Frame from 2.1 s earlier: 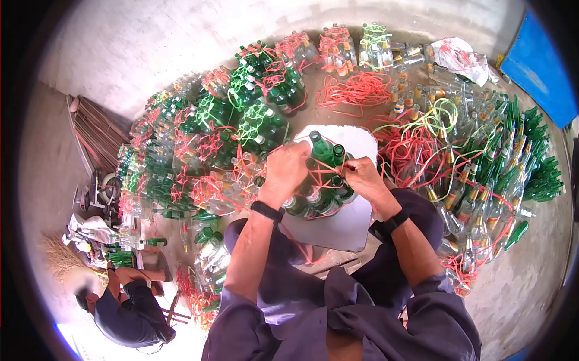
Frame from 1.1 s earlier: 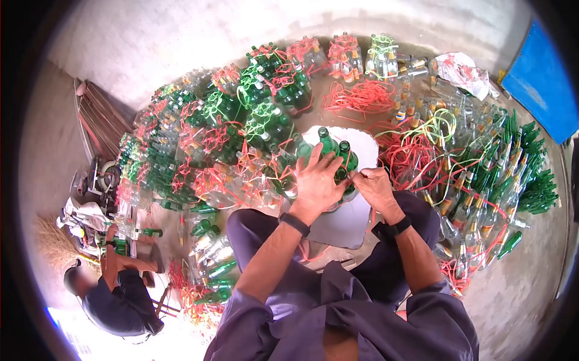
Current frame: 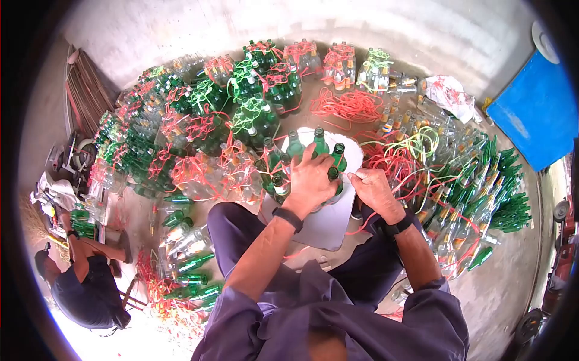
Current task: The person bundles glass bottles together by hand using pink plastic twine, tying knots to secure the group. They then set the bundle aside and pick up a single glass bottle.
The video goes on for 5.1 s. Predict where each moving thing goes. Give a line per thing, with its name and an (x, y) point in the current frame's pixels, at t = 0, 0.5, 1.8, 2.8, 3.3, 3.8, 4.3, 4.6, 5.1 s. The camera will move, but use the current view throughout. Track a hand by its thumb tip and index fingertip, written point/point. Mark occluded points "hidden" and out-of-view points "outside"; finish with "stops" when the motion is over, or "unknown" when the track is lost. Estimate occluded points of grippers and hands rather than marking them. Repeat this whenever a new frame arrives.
pink plastic twine: (347, 175) (341, 154) (335, 162) (322, 187) (321, 188) (327, 178) (323, 179) (325, 176) (313, 173)
left hand: (336, 182)/(332, 161) (336, 180)/(332, 163) (300, 198)/(282, 164) (268, 167)/(265, 160) (267, 169)/(263, 159) (312, 180)/(322, 156) (311, 183)/(328, 154) (311, 178)/(323, 154) (287, 167)/(294, 161)
right hand: (350, 177)/(355, 181) (352, 154)/(355, 154) (340, 147)/(347, 154) (336, 184)/(337, 192) (336, 186)/(336, 192) (333, 179)/(332, 181) (320, 176)/(329, 180) (325, 175)/(334, 181) (325, 174)/(330, 181)

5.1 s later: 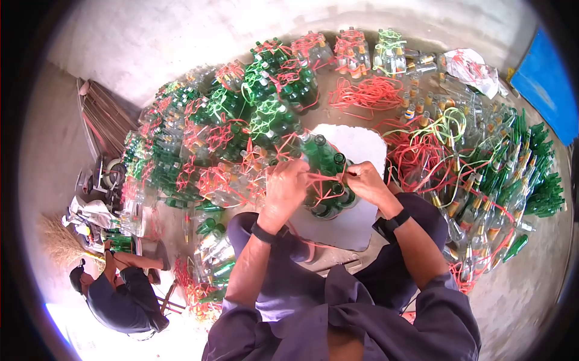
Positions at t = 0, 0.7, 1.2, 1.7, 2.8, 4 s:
bundle of green glass bottles: (318, 176) (319, 178) (319, 177) (320, 177) (315, 175) (314, 165)
pink plastic twine: (327, 178) (327, 179) (330, 175) (335, 181) (353, 172) (346, 153)
left hand: (298, 175)/(304, 168) (307, 177)/(308, 173) (303, 162)/(304, 161) (304, 178)/(314, 163) (343, 192)/(331, 155) (345, 192)/(330, 167)
right hand: (341, 176)/(348, 183) (337, 177)/(337, 179) (342, 177)/(344, 183) (357, 189)/(361, 195) (361, 171)/(368, 175) (344, 153)/(345, 161)

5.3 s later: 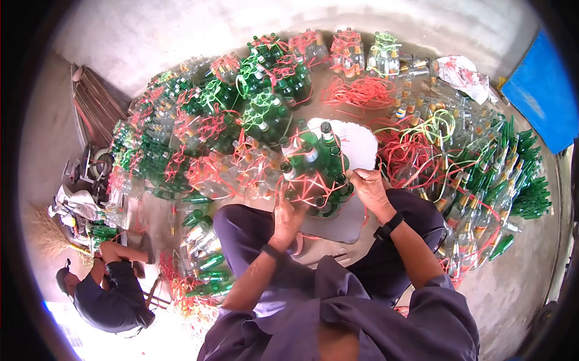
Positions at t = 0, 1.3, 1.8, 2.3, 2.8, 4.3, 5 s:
bundle of green glass bottles: (313, 171) (319, 161) (320, 159) (322, 156) (320, 156) (319, 159) (315, 159)
pink plastic twine: (340, 182) (330, 177) (332, 172) (329, 170) (321, 169) (339, 174) (345, 173)
left hand: (307, 207)/(286, 183) (306, 166)/(314, 155) (312, 174)/(328, 160) (308, 175)/(321, 159) (297, 164)/(303, 157) (334, 187)/(331, 158) (330, 182)/(328, 152)
right hand: (347, 173)/(352, 184) (335, 172)/(342, 180) (326, 172)/(338, 181) (336, 174)/(342, 180) (335, 173)/(336, 176) (344, 176)/(350, 182) (351, 173)/(358, 180)

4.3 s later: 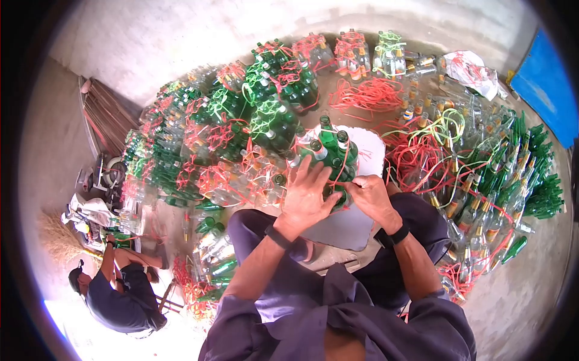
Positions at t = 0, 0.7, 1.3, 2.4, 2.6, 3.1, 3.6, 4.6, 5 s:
bundle of green glass bottles: (320, 170) (316, 170) (305, 170) (310, 169) (314, 168) stops
pink plastic twine: (342, 184) (349, 182) (323, 151) (346, 160) (345, 158) (342, 158) (330, 156) (338, 159) (350, 167)
left hand: (336, 198)/(332, 169) (332, 193)/(329, 162) (331, 194)/(327, 168) (333, 183)/(326, 164) (343, 171)/(333, 138) (342, 171)/(341, 140) (307, 153)/(312, 144) (320, 157)/(317, 134) (334, 182)/(338, 152)
right hand: (347, 186)/(354, 192) (354, 183)/(362, 189) (334, 161)/(336, 160) (348, 158)/(352, 162) (346, 156)/(351, 163) (344, 158)/(354, 164) (343, 157)/(350, 163) (350, 167)/(357, 172) (352, 170)/(359, 176)

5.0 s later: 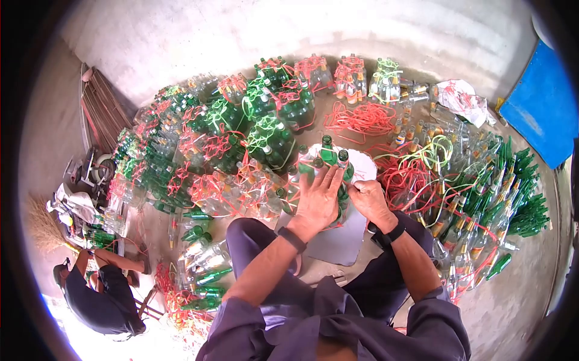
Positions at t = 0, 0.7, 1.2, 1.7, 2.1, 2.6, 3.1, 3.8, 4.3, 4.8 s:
bundle of green glass bottles: (317, 184) (318, 193) (318, 195) (315, 196) (321, 194) (318, 194) (320, 192) (324, 189) (322, 190) (319, 190)
pink plastic twine: (347, 184) (347, 199) (341, 203) (340, 206) (337, 212) (336, 214) (337, 219) (332, 217) (339, 211) (351, 189)
left hand: (332, 197)/(338, 169) (317, 208)/(336, 188) (314, 221)/(286, 188) (313, 217)/(275, 196) (299, 207)/(276, 168) (321, 216)/(325, 185) (333, 195)/(339, 169) (339, 173)/(340, 150) (338, 174)/(339, 150) (339, 181)/(338, 152)
right hand: (349, 187)/(355, 194) (357, 206)/(365, 213) (350, 214)/(358, 222) (346, 217)/(354, 225) (340, 223)/(351, 233) (338, 226)/(348, 234) (337, 227)/(340, 234) (333, 230)/(337, 235) (344, 223)/(350, 226) (357, 188)/(364, 192)

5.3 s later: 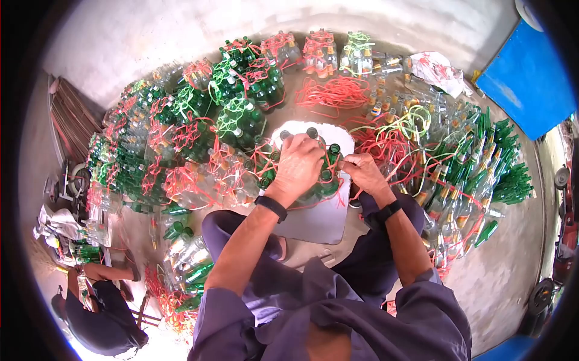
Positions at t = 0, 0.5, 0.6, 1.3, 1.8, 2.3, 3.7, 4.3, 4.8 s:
pink plastic twine: (335, 166) (331, 165) (331, 167) (326, 167) (318, 165) (318, 161) (337, 170) (338, 162) (319, 140)
left hand: (319, 162)/(322, 155) (320, 166)/(325, 166) (319, 168)/(326, 166) (310, 168)/(313, 165) (299, 164)/(299, 161) (293, 152)/(298, 146) (329, 177)/(328, 146) (329, 174)/(323, 144) (326, 170)/(316, 141)
right hand: (341, 165)/(341, 170) (334, 171)/(336, 173) (332, 172)/(340, 175) (330, 167)/(337, 177) (331, 168)/(336, 175) (333, 164)/(335, 173) (342, 168)/(350, 173) (346, 158)/(353, 160) (327, 140)/(332, 140)

